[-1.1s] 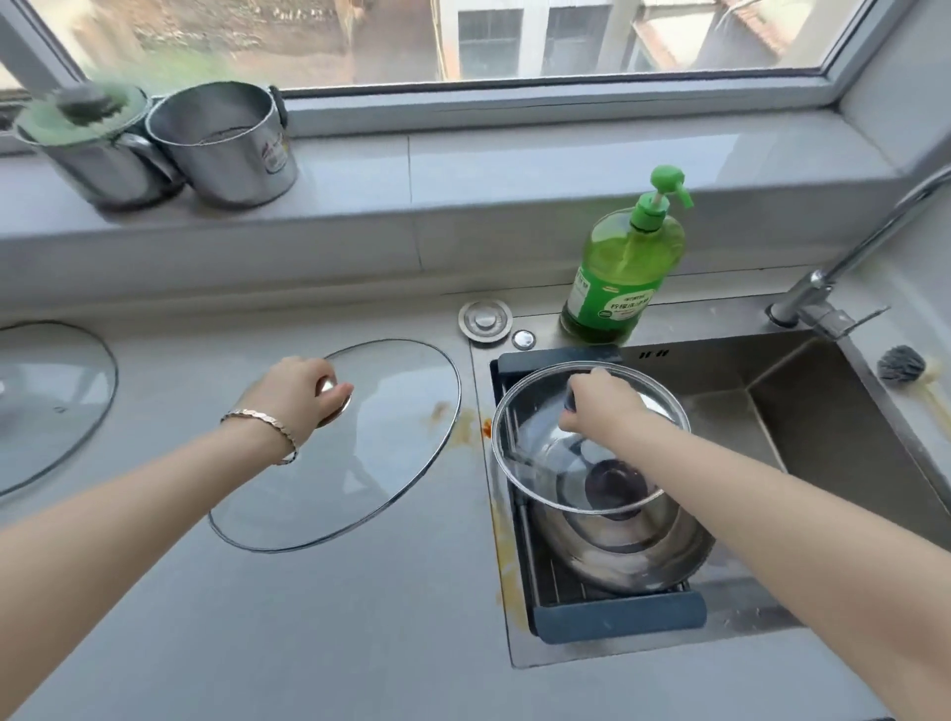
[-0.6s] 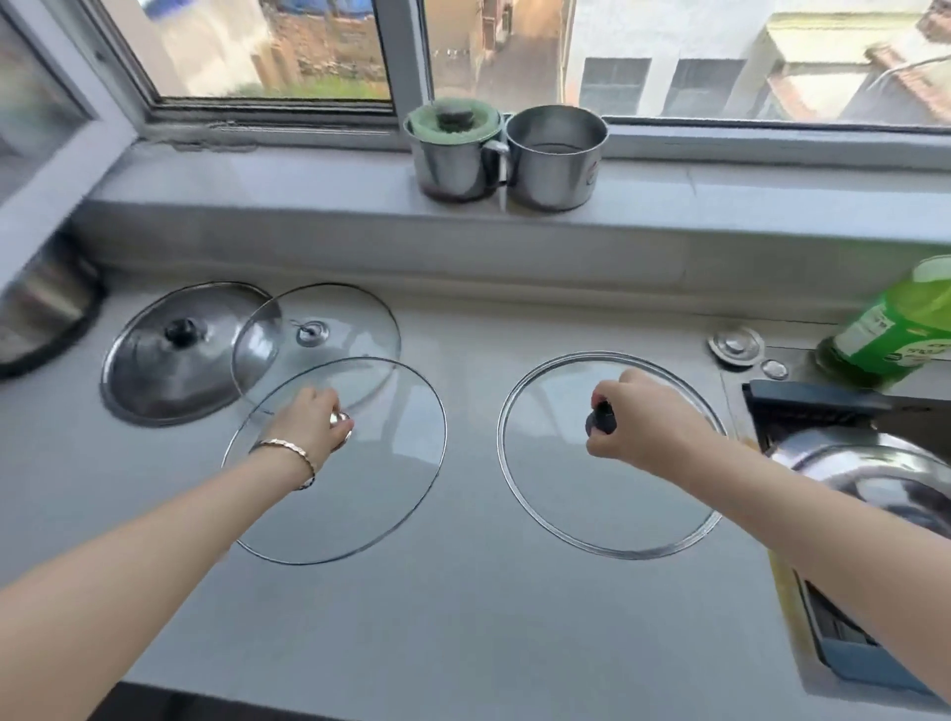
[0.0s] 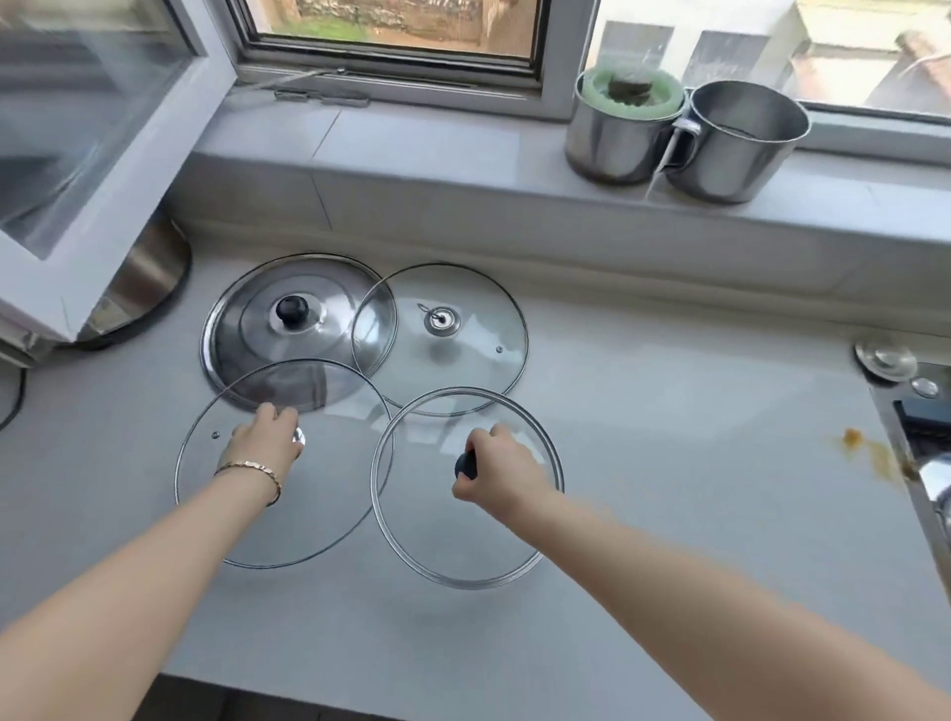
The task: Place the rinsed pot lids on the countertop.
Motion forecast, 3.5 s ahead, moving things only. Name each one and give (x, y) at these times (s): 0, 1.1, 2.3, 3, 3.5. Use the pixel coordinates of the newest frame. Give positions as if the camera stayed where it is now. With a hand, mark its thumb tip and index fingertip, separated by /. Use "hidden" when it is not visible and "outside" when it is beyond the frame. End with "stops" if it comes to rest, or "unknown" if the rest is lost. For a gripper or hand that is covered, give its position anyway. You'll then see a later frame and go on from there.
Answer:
steel lid with glass center and dark knob: (939, 498) (939, 498) (864, 456) (522, 411) (452, 414)
solid steel lid: hidden hidden outside (827, 440) (616, 409)
left hand: (285, 439)/(283, 432) outside/(950, 504) outside (602, 378)/(590, 359) (505, 379)/(511, 360)
right hand: (465, 473)/(476, 457) outside outside (848, 400)/(844, 409) (624, 383)/(629, 371)

